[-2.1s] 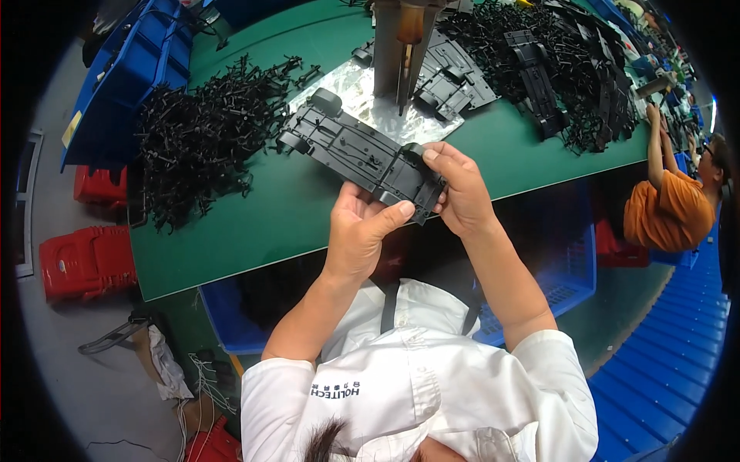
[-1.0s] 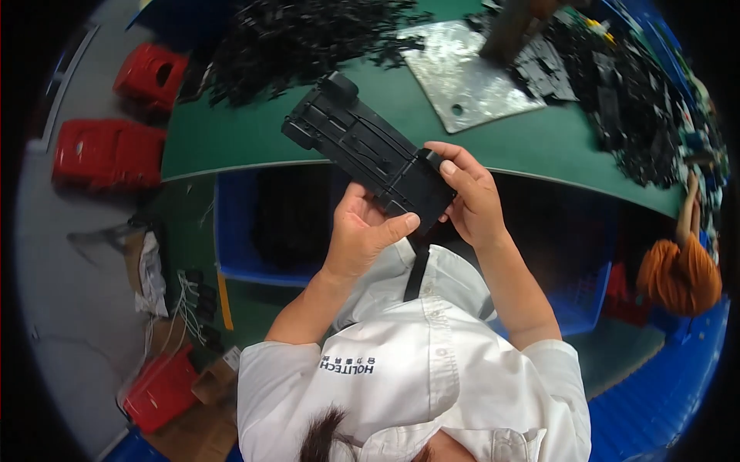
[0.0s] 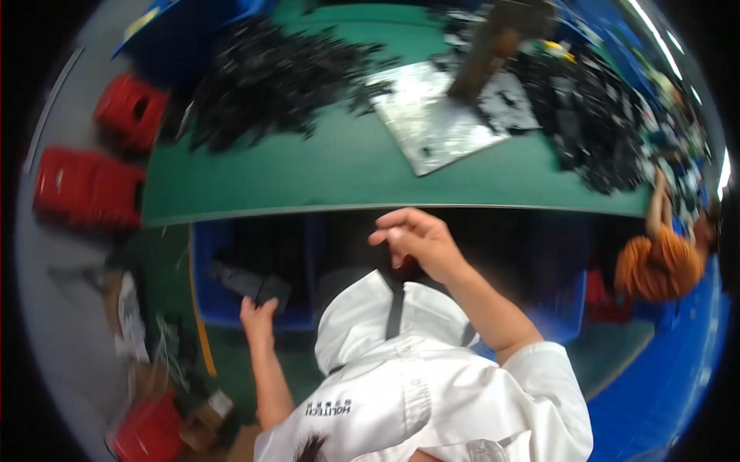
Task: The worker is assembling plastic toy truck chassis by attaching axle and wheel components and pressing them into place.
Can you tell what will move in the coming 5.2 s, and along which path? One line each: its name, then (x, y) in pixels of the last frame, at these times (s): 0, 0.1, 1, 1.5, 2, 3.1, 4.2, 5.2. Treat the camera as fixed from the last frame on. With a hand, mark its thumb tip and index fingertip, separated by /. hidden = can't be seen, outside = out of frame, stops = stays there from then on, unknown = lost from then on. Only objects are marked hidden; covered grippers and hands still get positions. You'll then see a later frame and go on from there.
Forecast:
black plastic toy truck chassis: (568, 106) (568, 106) (577, 112) (602, 170) (396, 211) (270, 251) (302, 251) (328, 230)
small black plastic axle piece: hidden hidden hidden hidden hidden (353, 142) (371, 266) (380, 255)
left hand: (274, 299)/(264, 289) (268, 289)/(262, 280) (281, 284)/(278, 280) (316, 269)/(310, 259) (404, 243)/(408, 220) (292, 237)/(302, 233) (260, 220)/(330, 193) (298, 207)/(340, 180)
right hand: (393, 232)/(384, 223) (410, 230)/(400, 222) (561, 125)/(587, 122) (594, 151)/(601, 145) (405, 257)/(418, 205) (367, 150)/(377, 146) (382, 277)/(378, 262) (390, 269)/(394, 253)

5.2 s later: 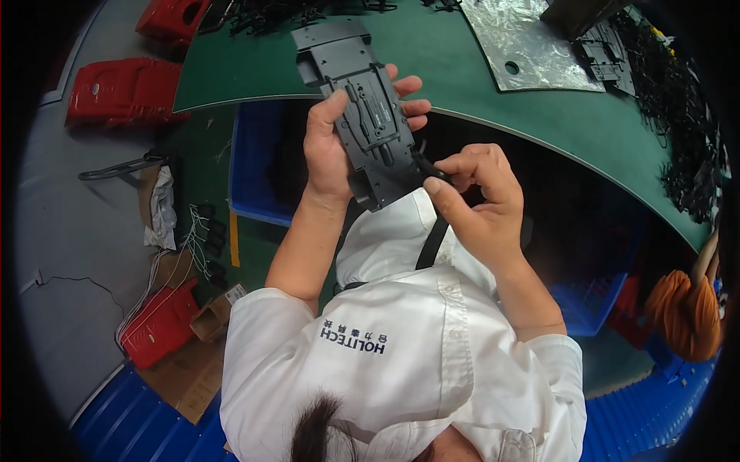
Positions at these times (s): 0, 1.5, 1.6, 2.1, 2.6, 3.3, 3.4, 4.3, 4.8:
black plastic toy truck chassis: (363, 115) (339, 134) (339, 136) (340, 133) (334, 127) hidden hidden (328, 124) (337, 114)
small black plastic axle piece: (428, 166) (429, 142) (429, 142) (437, 146) (438, 146) (442, 148) stops
left hand: (334, 90)/(395, 70) (382, 170)/(349, 66) (383, 172)/(349, 67) (378, 166)/(343, 63) (357, 151)/(334, 62) unknown
right hand: (435, 187)/(445, 168) (425, 153)/(431, 167) (425, 153)/(431, 167) (439, 151)/(434, 160) (449, 145)/(431, 157) (454, 147)/(431, 157) (453, 148)/(430, 157) (450, 152)/(427, 159) (451, 155)/(433, 157)

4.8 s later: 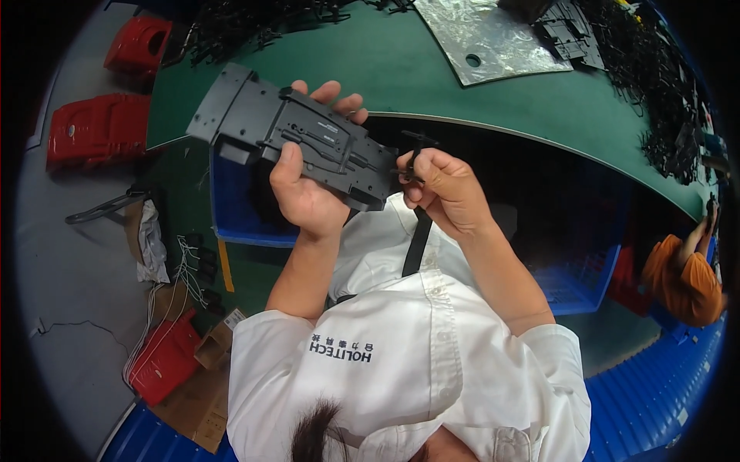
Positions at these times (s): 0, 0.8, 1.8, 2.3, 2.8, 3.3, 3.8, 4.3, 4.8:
black plastic toy truck chassis: (301, 136) (326, 137) (331, 137) (333, 138) (336, 138) (340, 139) (349, 138) (352, 140) (369, 122)
small black plastic axle piece: (414, 155) (378, 186) (379, 190) (383, 190) (384, 194) (389, 189) (390, 182) (394, 181) hidden
left hand: (285, 145)/(306, 83) (296, 124)/(349, 85) unknown
right hand: (421, 159)/(404, 163) (409, 193)/(401, 176) (413, 192)/(401, 173) (413, 193)/(410, 178) (415, 196)/(407, 182) (424, 192)/(407, 177) (425, 207)/(390, 189) (426, 206)/(398, 184) (410, 209)/(422, 156)

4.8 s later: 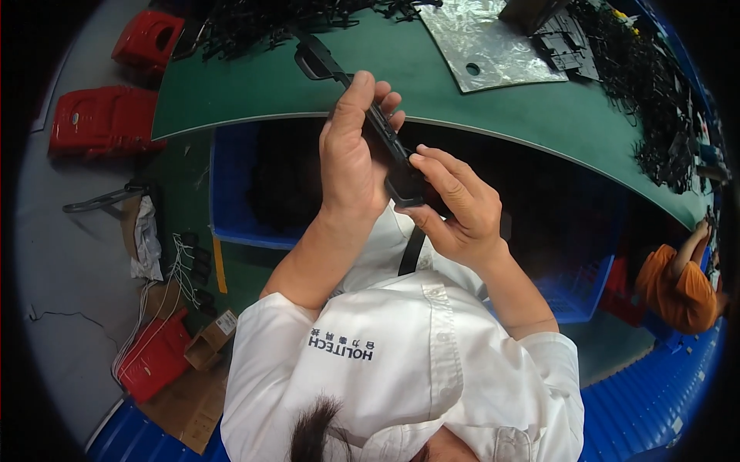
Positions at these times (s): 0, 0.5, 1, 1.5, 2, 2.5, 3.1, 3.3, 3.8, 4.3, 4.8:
black plastic toy truck chassis: (372, 122) (394, 94) (396, 110) (398, 115) (396, 113) (395, 122) (391, 124) (393, 126) (395, 126) (393, 130) (393, 136)
left hand: (345, 85)/(368, 84) (396, 125)/(415, 144) (403, 142)/(416, 150) (404, 140)/(411, 155) (400, 138)/(403, 160) (401, 144)/(404, 166) (396, 141)/(411, 156) (395, 140)/(410, 154) (394, 142)/(409, 153) (399, 152)/(413, 176) (401, 155)/(422, 179)
right hand: (408, 207)/(421, 156) (481, 164)/(440, 141) (475, 161)/(439, 153) (470, 167)/(441, 162) (463, 166)/(446, 151) (459, 168)/(442, 158) (453, 168)/(440, 157) (454, 168)/(441, 158) (454, 168)/(443, 155) (455, 171)/(449, 158) (460, 166)/(452, 158)

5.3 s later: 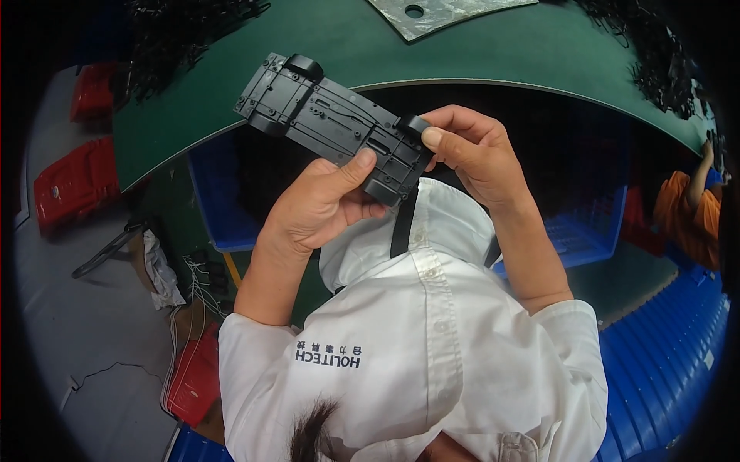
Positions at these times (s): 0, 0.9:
black plastic toy truck chassis: (335, 125) (354, 85)
left hand: (361, 146)/(391, 159) (345, 143)/(367, 146)
right hand: (431, 131)/(418, 126) (436, 129)/(420, 109)

